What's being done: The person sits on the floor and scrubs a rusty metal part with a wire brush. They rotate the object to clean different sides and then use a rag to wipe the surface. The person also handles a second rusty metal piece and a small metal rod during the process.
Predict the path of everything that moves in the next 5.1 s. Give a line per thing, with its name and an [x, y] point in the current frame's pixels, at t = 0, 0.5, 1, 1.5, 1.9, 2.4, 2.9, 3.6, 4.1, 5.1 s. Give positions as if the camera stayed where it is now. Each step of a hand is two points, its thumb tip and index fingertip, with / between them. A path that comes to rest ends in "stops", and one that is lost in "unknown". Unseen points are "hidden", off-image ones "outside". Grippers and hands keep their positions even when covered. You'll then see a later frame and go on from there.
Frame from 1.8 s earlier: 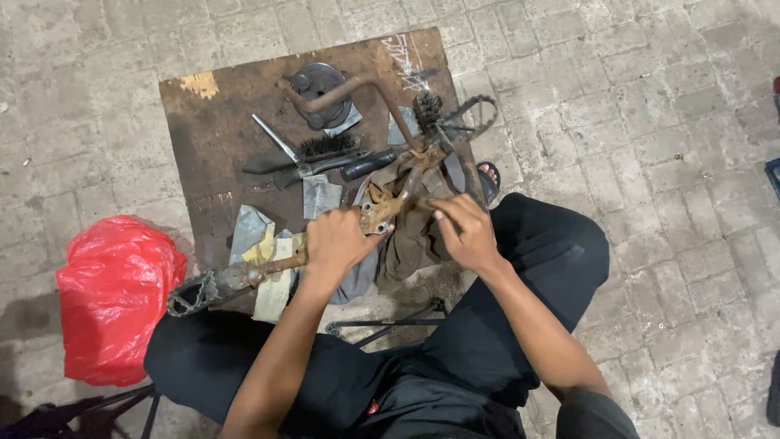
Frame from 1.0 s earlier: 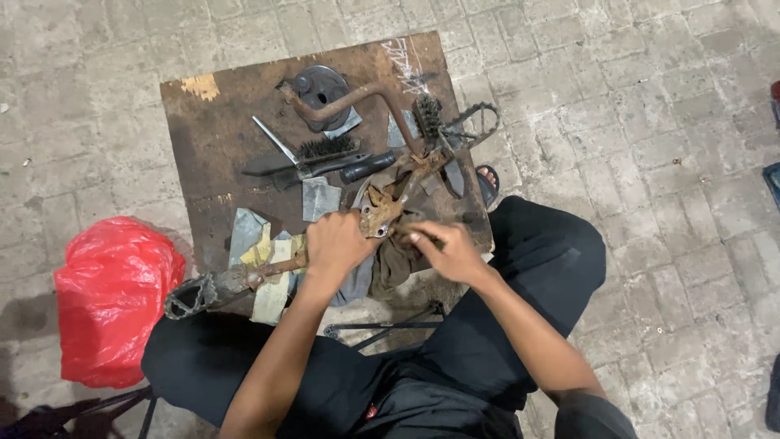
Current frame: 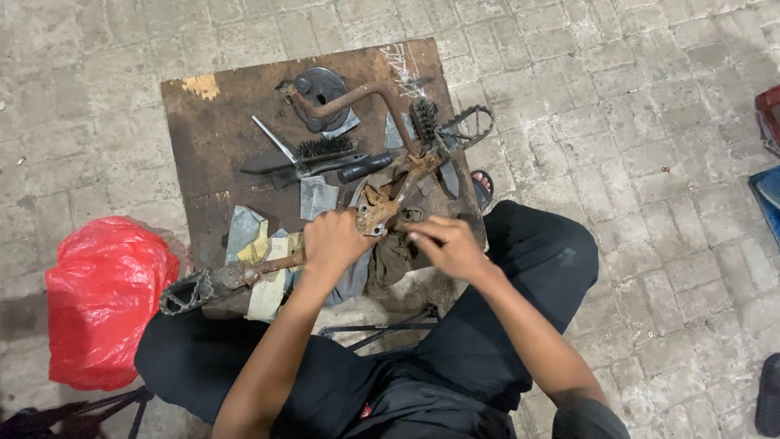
small folded brown sandpaper piece: [401, 227] [412, 235] [407, 223] [409, 229] [424, 169] [421, 182] [421, 165] [414, 161] [413, 160] [424, 170]
right hand: [412, 235]/[401, 230] [422, 234]/[409, 238] [413, 229]/[409, 227] [415, 236]/[416, 235] [439, 174]/[432, 172] [430, 185]/[418, 180] [425, 164]/[423, 162] [418, 160]/[415, 164] [416, 158]/[411, 162] [428, 172]/[433, 173]

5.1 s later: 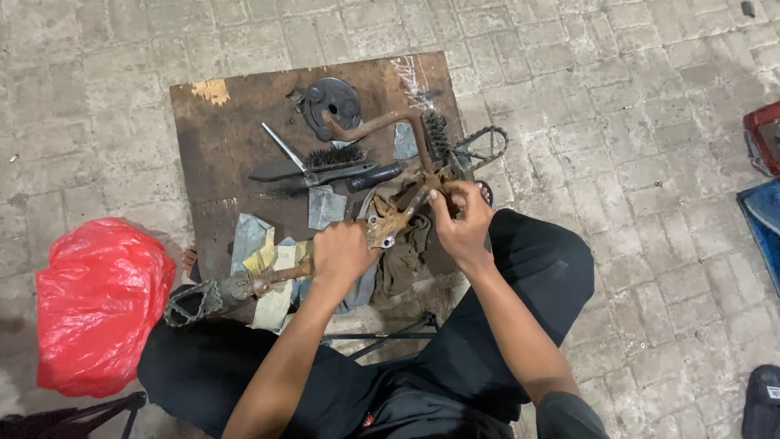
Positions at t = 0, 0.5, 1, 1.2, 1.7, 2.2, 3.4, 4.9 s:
small folded brown sandpaper piece: [434, 184] [427, 182] [424, 176] [425, 178] [420, 175] [417, 173] [429, 175] [428, 179]
right hand: [438, 187]/[442, 188] [434, 185]/[432, 184] [422, 183]/[423, 176] [428, 188]/[429, 179] [422, 179]/[418, 174] [422, 183]/[416, 175] [435, 187]/[428, 171] [429, 185]/[427, 176]

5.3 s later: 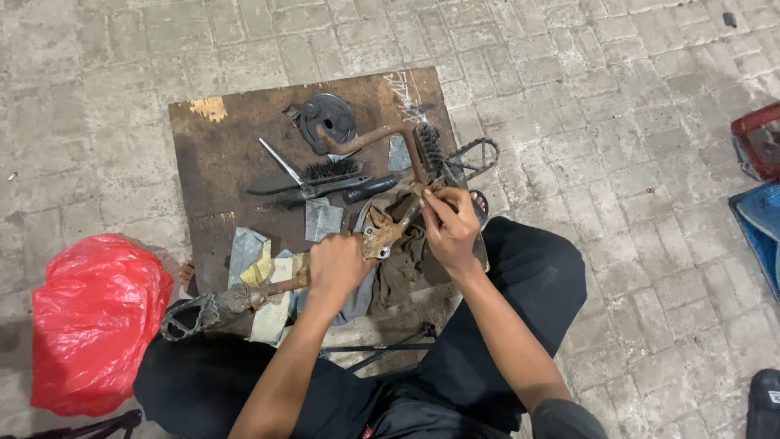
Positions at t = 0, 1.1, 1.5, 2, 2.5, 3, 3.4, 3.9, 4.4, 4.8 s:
small folded brown sandpaper piece: [423, 190] [424, 189] [420, 188] [417, 185] [416, 190] [424, 191] [427, 191] [426, 194] [417, 186] [408, 182]

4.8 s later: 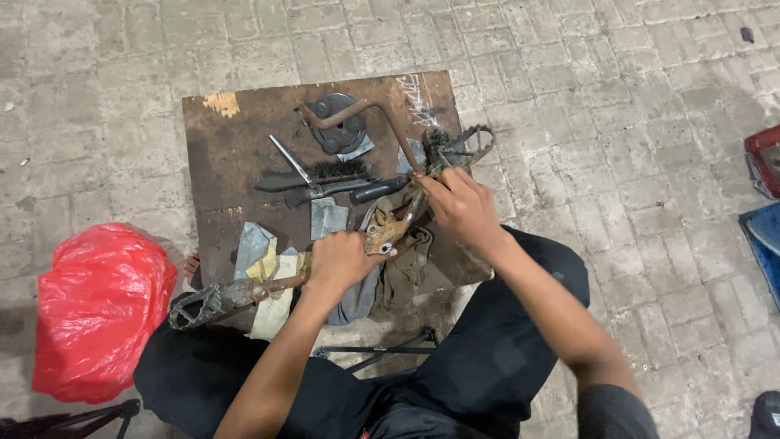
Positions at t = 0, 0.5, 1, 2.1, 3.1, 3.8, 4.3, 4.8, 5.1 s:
small folded brown sandpaper piece: [416, 178] [410, 176] [425, 182] [403, 220] [399, 210] [413, 194] [454, 182] [445, 183] [438, 187]
right hand: [423, 182]/[422, 180] [414, 175]/[411, 175] [432, 184]/[430, 180] [410, 229]/[403, 224] [412, 218]/[401, 208] [422, 197]/[412, 190] [465, 182]/[453, 177] [451, 187]/[445, 180] [433, 197]/[438, 185]

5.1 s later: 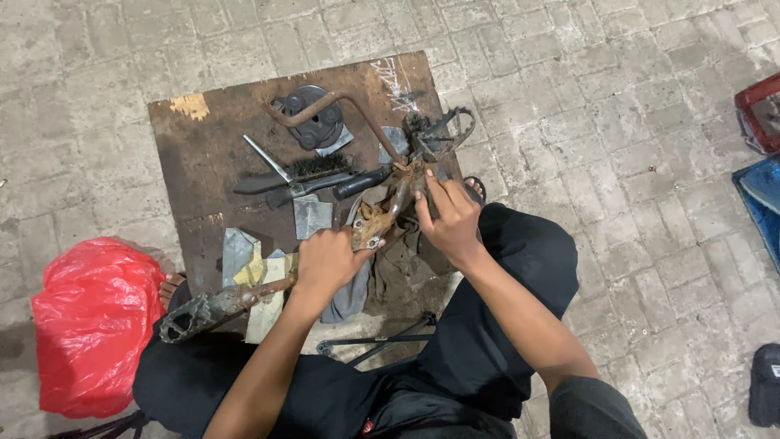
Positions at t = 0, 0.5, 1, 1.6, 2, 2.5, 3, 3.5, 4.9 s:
right hand: [420, 188]/[424, 175] [424, 192]/[421, 185] [426, 178]/[427, 159] [428, 180]/[424, 163] [440, 176]/[433, 162] [438, 175]/[432, 170] [436, 182]/[430, 181] [440, 170]/[436, 168] [433, 174]/[431, 172]

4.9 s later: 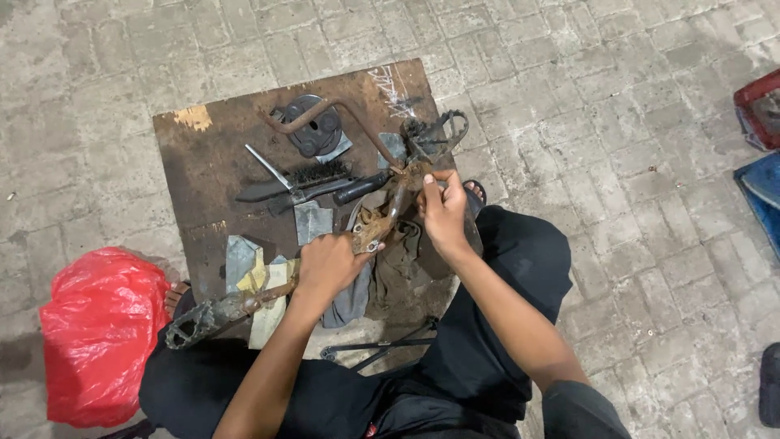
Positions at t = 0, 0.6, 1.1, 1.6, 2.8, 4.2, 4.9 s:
left hand: [369, 257]/[345, 252] [371, 256]/[349, 250] [373, 256]/[349, 247] [372, 254]/[348, 243] [375, 251]/[347, 248] [373, 252]/[346, 245] [382, 246]/[347, 234]
right hand: [430, 178]/[428, 176] [437, 178]/[431, 177] [440, 178]/[434, 178] [438, 174]/[431, 177] [438, 166]/[432, 174] [435, 166]/[425, 173] [425, 166]/[434, 159]

